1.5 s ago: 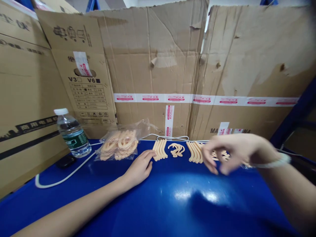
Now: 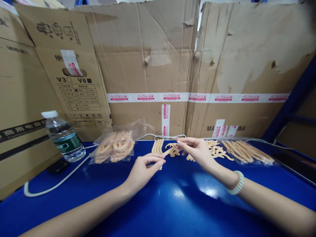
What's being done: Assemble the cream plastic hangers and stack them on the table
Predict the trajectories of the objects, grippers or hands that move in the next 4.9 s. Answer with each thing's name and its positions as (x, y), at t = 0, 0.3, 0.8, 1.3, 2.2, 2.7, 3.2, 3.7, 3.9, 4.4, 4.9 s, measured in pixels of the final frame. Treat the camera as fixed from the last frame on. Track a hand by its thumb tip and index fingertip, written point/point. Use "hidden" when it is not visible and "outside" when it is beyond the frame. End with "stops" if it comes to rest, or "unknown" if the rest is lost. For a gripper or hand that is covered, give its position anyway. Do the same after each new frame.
cream plastic hanger arm: (165, 153) (167, 156) (155, 166) (158, 166) (157, 170) (157, 169) (157, 164) (156, 162) stops
cream plastic hanger hook: (181, 144) (185, 151) (184, 154) (180, 157) (180, 158) (182, 159) (184, 158) (173, 156) stops
left hand: (164, 162)/(167, 163) (173, 171)/(168, 157) (173, 170)/(167, 171) (173, 173)/(167, 175) (174, 176)/(167, 178) (175, 176)/(167, 177) (175, 174)/(167, 165) (176, 173)/(171, 170) (175, 172)/(172, 170) stops
right hand: (178, 141)/(176, 141) (184, 151)/(183, 151) (177, 165)/(176, 166) (176, 168)/(175, 169) (175, 171)/(177, 172) (174, 172)/(176, 172) (174, 170)/(176, 172) (186, 153)/(182, 156) (189, 155)/(184, 152) (189, 156)/(184, 157) (196, 146)/(193, 146)

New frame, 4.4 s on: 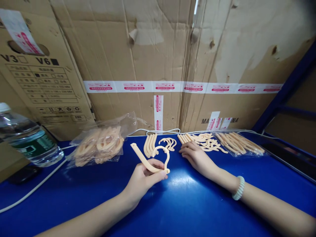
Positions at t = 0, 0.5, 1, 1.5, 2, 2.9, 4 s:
cream plastic hanger arm: (146, 163) (145, 164) (145, 165) (147, 167) (148, 169) (147, 168) (158, 175)
cream plastic hanger hook: (166, 153) (168, 153) (167, 156) (163, 165) (163, 168) (168, 157) (175, 158)
cream plastic hanger arm: (181, 140) (187, 145) (180, 147) (180, 153) (180, 157) (186, 159) (188, 173)
left hand: (169, 172)/(165, 169) (169, 172)/(165, 169) (170, 175)/(164, 171) (170, 180)/(167, 175) (171, 184)/(169, 179) (169, 180)/(165, 175) (148, 174)/(147, 175)
right hand: (184, 152)/(178, 154) (193, 143)/(189, 142) (182, 159)/(183, 144) (174, 172)/(172, 163) (173, 176)/(172, 169) (171, 176)/(178, 173) (202, 171)/(200, 173)

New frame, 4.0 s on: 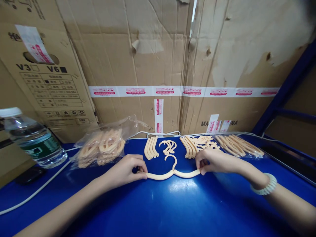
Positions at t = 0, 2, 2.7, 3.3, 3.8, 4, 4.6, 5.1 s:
cream plastic hanger arm: (159, 177) (159, 169) (158, 169) (158, 170) (159, 168) (158, 169) (158, 168) (155, 169)
cream plastic hanger hook: (175, 160) (175, 154) (175, 153) (174, 153) stops
cream plastic hanger arm: (187, 175) (191, 165) (188, 166) stops
left hand: (149, 176)/(147, 177) (147, 165)/(150, 162) (149, 171)/(153, 169) (149, 169)/(153, 170) (149, 167)/(152, 168) (149, 166)/(151, 168) (148, 167)/(150, 168) (146, 171)/(147, 173)
right hand: (202, 173)/(200, 175) (295, 136)/(285, 134) (196, 164)/(188, 161) (200, 161)/(197, 163) (200, 163)/(198, 166) (201, 163)/(196, 164) (200, 163)/(196, 164) (203, 167)/(199, 167)

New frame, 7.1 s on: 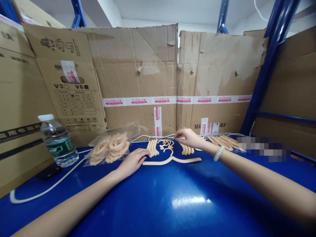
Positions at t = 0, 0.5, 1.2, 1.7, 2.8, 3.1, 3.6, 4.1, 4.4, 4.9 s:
cream plastic hanger arm: (148, 147) (148, 147) (148, 147) (147, 146) (156, 158) (154, 164) (153, 170) (154, 171) stops
cream plastic hanger hook: hidden (161, 141) (167, 133) (179, 154) (179, 150) (184, 152) (178, 153) (176, 155) (176, 155) (178, 157)
left hand: (146, 156)/(151, 155) (145, 157)/(151, 155) (145, 157)/(151, 156) (147, 155)/(150, 158) (169, 170)/(162, 164) (171, 173)/(163, 171) (168, 173)/(162, 175) (170, 174)/(163, 178) (171, 176)/(162, 179) (173, 178)/(163, 181)
right hand: (177, 138)/(175, 140) (160, 144)/(161, 143) (165, 131)/(168, 134) (181, 145)/(179, 146) (175, 164)/(184, 159) (175, 166)/(178, 159) (173, 166)/(172, 167) (172, 166)/(173, 168) (172, 168)/(174, 169) (170, 171)/(174, 170)

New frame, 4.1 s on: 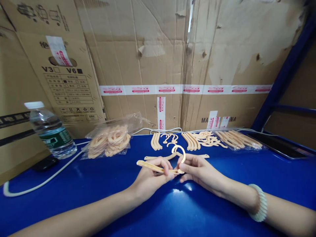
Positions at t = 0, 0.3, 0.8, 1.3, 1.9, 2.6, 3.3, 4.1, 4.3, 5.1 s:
cream plastic hanger arm: (157, 169) (157, 169) (158, 169) (158, 164) (159, 161) (155, 158) (153, 158) (154, 164) (154, 163) (147, 148)
cream plastic hanger hook: (183, 152) (183, 152) (186, 154) (187, 154) (180, 154) (174, 150) (168, 153) (168, 165) (168, 165) (164, 140)
cream plastic hanger arm: (188, 142) (188, 142) (188, 142) (188, 142) (188, 142) (187, 138) (184, 138) (190, 155) stops
left hand: (176, 174)/(167, 178) (177, 176)/(167, 179) (179, 178)/(168, 180) (177, 174)/(168, 163) (179, 176)/(169, 163) (177, 169)/(173, 164) (177, 171)/(173, 166) (179, 180)/(176, 176) (179, 179)/(175, 176) (169, 158)/(164, 155)
right hand: (179, 166)/(179, 166) (178, 167)/(180, 168) (176, 171)/(180, 168) (174, 173)/(179, 169) (178, 159)/(175, 161) (188, 145)/(185, 147) (190, 150)/(188, 139) (179, 174)/(180, 168) (179, 176)/(180, 169) (190, 157)/(193, 153)

